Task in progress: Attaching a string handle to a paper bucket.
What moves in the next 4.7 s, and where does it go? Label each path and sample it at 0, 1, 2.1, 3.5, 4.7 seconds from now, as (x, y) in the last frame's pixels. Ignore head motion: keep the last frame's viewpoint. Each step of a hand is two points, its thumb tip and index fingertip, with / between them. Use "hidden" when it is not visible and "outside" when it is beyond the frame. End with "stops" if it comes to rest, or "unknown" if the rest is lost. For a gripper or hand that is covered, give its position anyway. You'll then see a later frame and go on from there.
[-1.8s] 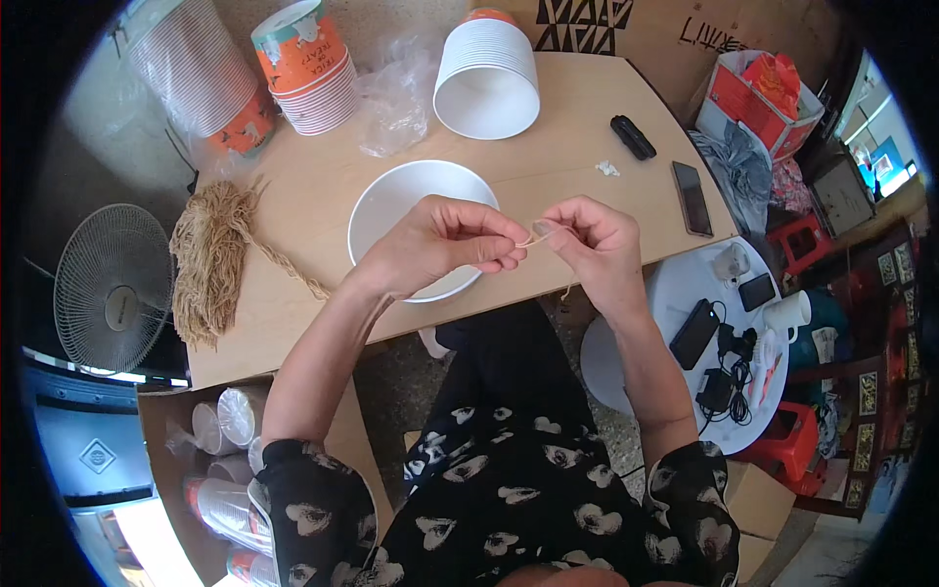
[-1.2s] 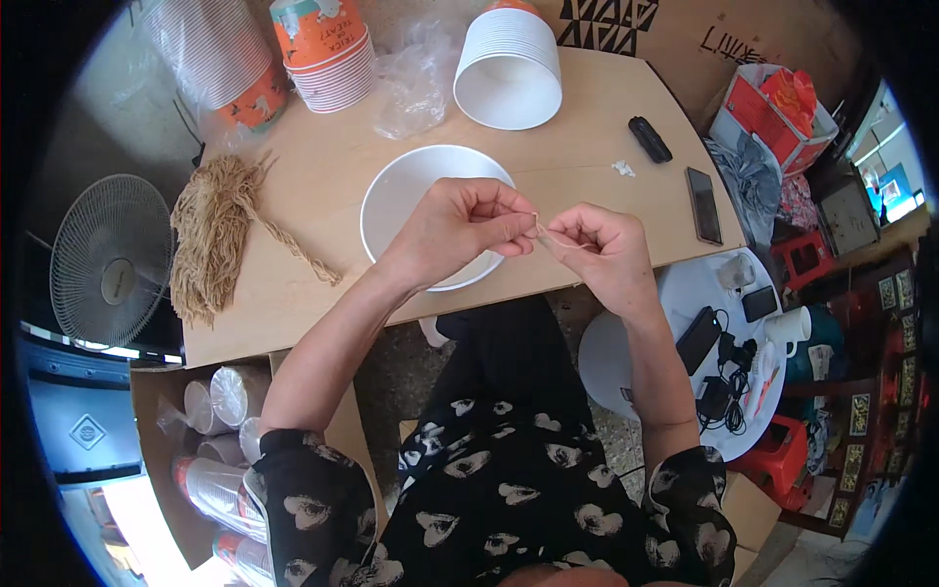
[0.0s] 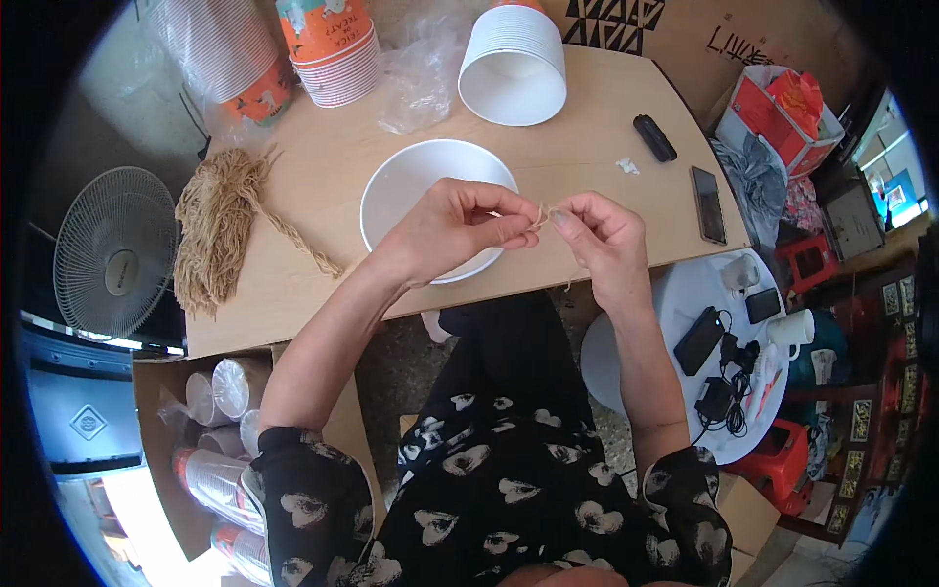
right hand: (557, 214)/(552, 218) (556, 216)/(556, 210) (543, 228)/(545, 238) (556, 220)/(549, 214) (552, 227)/(542, 225)

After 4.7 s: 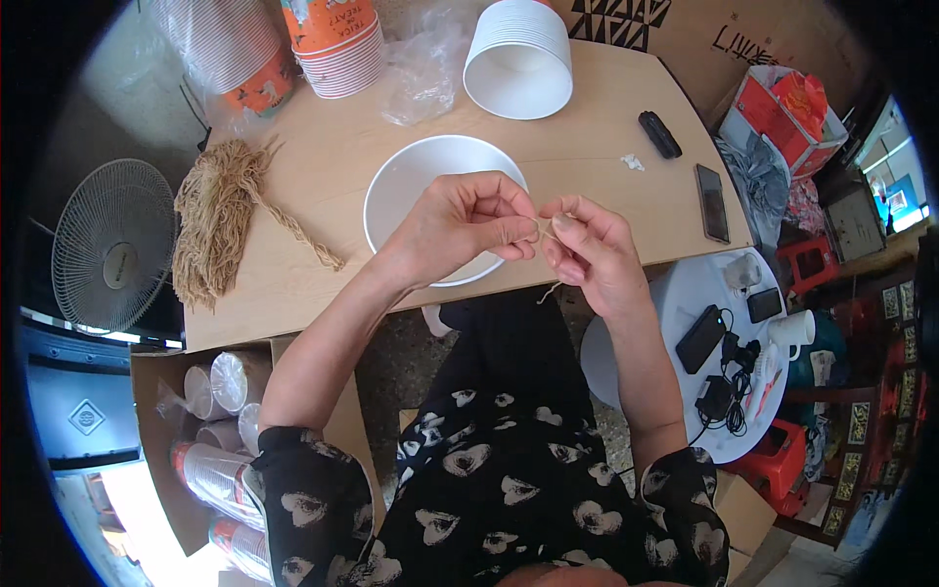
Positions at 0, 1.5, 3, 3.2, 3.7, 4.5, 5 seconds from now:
orange paper bucket with white inside: (439, 203) (439, 203) (507, 270) (513, 269) (482, 174) (426, 164) (426, 164)
piece of twine: (543, 223) (544, 228) (597, 303) (611, 292) (536, 253) (478, 282) (429, 270)
left hand: (530, 227)/(532, 221) (532, 231)/(535, 224) (531, 333)/(517, 282) (522, 353)/(515, 304) (417, 142)/(430, 124) (517, 208)/(538, 182) (477, 322)/(479, 310)
right hand: (559, 221)/(549, 220) (556, 220)/(545, 225) (631, 277)/(629, 287) (643, 258)/(635, 263) (611, 288)/(611, 290) (497, 305)/(498, 305) (521, 320)/(521, 319)

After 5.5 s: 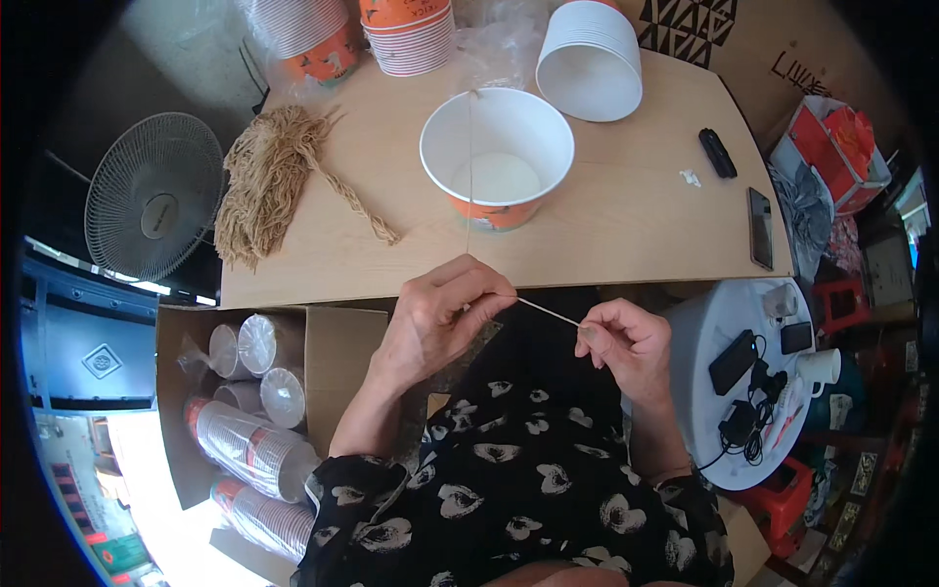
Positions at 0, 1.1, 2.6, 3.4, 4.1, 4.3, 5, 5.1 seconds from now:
orange paper bucket with white inside: (496, 157) (504, 166) (521, 169) (524, 170) (515, 179) stops
piece of twine: (469, 249) (465, 191) (481, 174) (479, 177) (484, 172) (473, 178) stops
left hand: (506, 304)/(506, 294) (490, 243)/(486, 238) (493, 236)/(487, 224) (491, 234)/(483, 224) (483, 235)/(480, 228) (479, 237)/(476, 231) (469, 241)/(469, 231) (445, 240)/(449, 226)
right hand: (583, 328)/(581, 324) (542, 218)/(538, 204) (509, 211)/(510, 209) (514, 214)/(509, 212) (508, 188)/(491, 193) (509, 207)/(519, 205) (536, 218)/(535, 207) (539, 215)/(550, 210)

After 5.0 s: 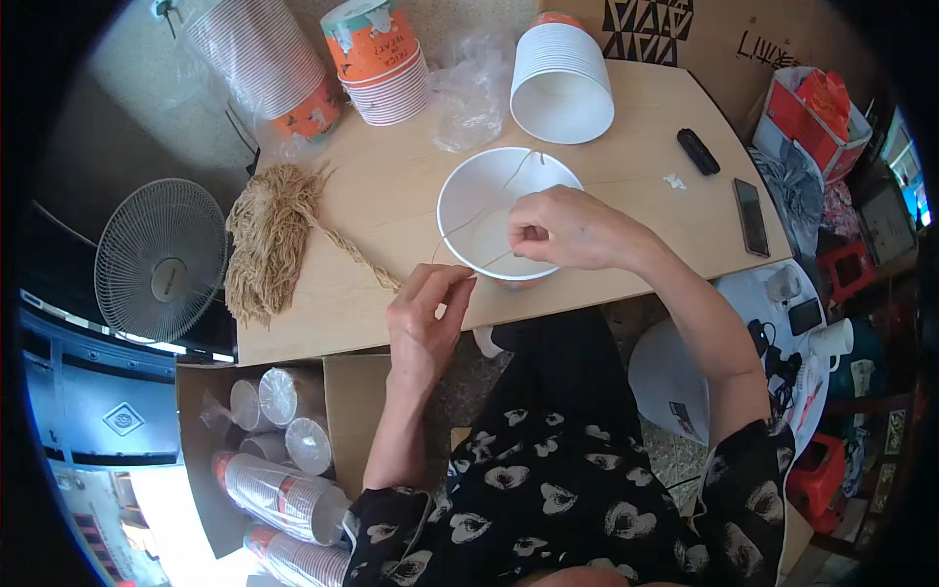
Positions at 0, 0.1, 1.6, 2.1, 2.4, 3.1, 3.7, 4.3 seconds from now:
piece of twine: (458, 229) (456, 227) (501, 238) (501, 236) (493, 239) (477, 251) (473, 235) (474, 241)
left hand: (466, 282)/(465, 273) (444, 285)/(445, 272) (484, 255)/(493, 241) (482, 269)/(486, 242) (481, 271)/(480, 240) (472, 266)/(464, 256) (463, 260)/(462, 252) (459, 250)/(458, 234)
right hand: (526, 252)/(524, 241) (528, 249)/(538, 243) (511, 243)/(513, 239) (507, 240)/(508, 240) (496, 235)/(498, 239) (477, 249)/(487, 252) (479, 234)/(486, 239) (491, 255)/(487, 245)

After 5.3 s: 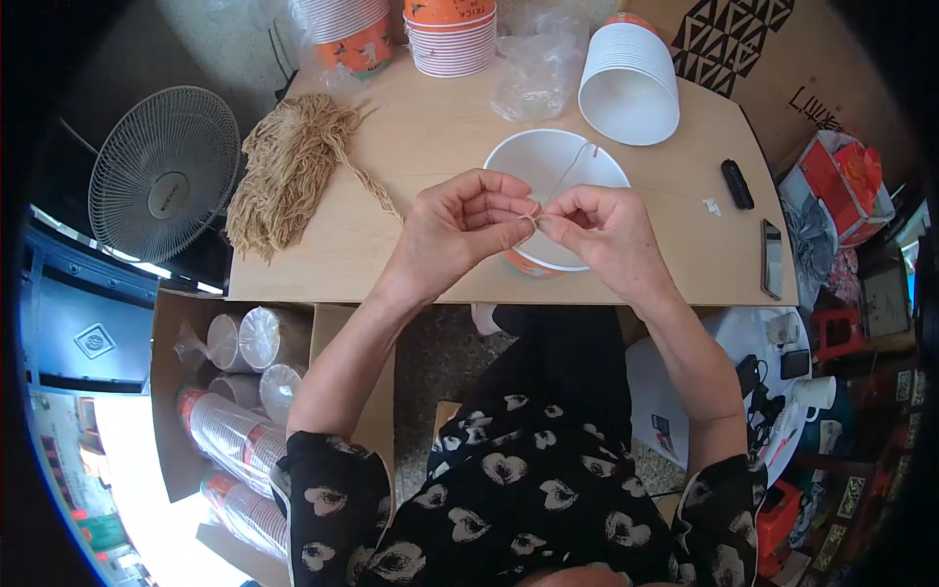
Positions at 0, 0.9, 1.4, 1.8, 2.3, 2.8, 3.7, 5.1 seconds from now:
left hand: (522, 230)/(524, 193) (523, 221)/(520, 221) (525, 227)/(528, 221) (519, 224)/(519, 207) (526, 230)/(523, 205) (521, 225)/(516, 194) (526, 227)/(526, 224) (523, 231)/(523, 225)
right hand: (543, 224)/(544, 225) (542, 238)/(547, 233) (543, 233)/(540, 232) (542, 229)/(538, 230) (539, 224)/(539, 231) (553, 210)/(545, 204) (540, 225)/(545, 222) (541, 233)/(537, 221)

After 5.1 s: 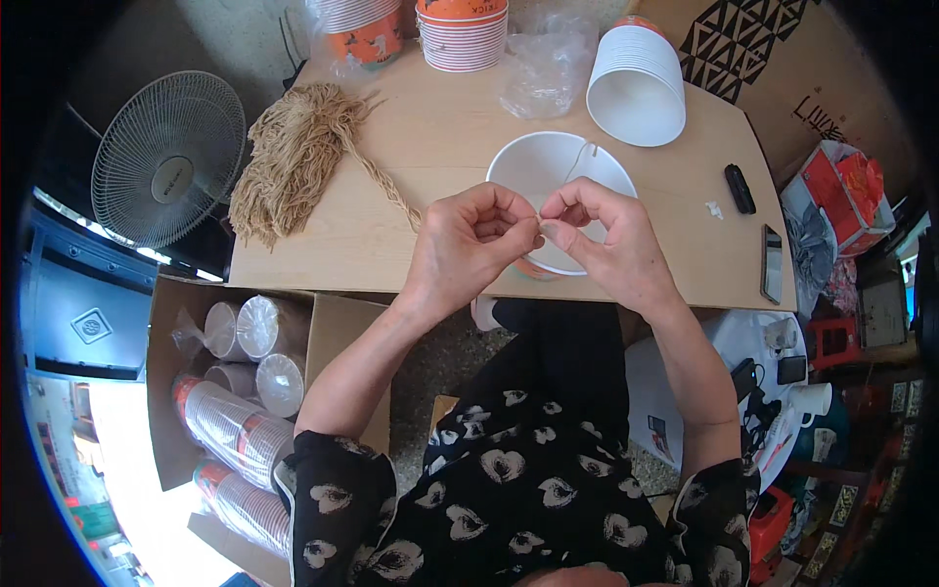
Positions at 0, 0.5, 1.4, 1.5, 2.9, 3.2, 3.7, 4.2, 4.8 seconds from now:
piece of twine: (541, 220) (545, 223) (547, 222) (547, 222) (561, 215) (553, 222) (565, 219) (568, 207) (569, 207)
left hand: (532, 223)/(531, 218) (532, 225)/(530, 223) (533, 227)/(532, 223) (533, 227)/(531, 223) (541, 237)/(543, 215) (541, 236)/(533, 217) (550, 239)/(536, 221) (550, 241)/(543, 211) (549, 240)/(546, 206)
right hand: (549, 226)/(545, 214) (554, 227)/(554, 220) (554, 218)/(553, 220) (553, 218)/(553, 220) (570, 193)/(564, 195) (565, 219)/(561, 216) (568, 212)/(567, 215) (604, 208)/(598, 198) (584, 247)/(589, 226)

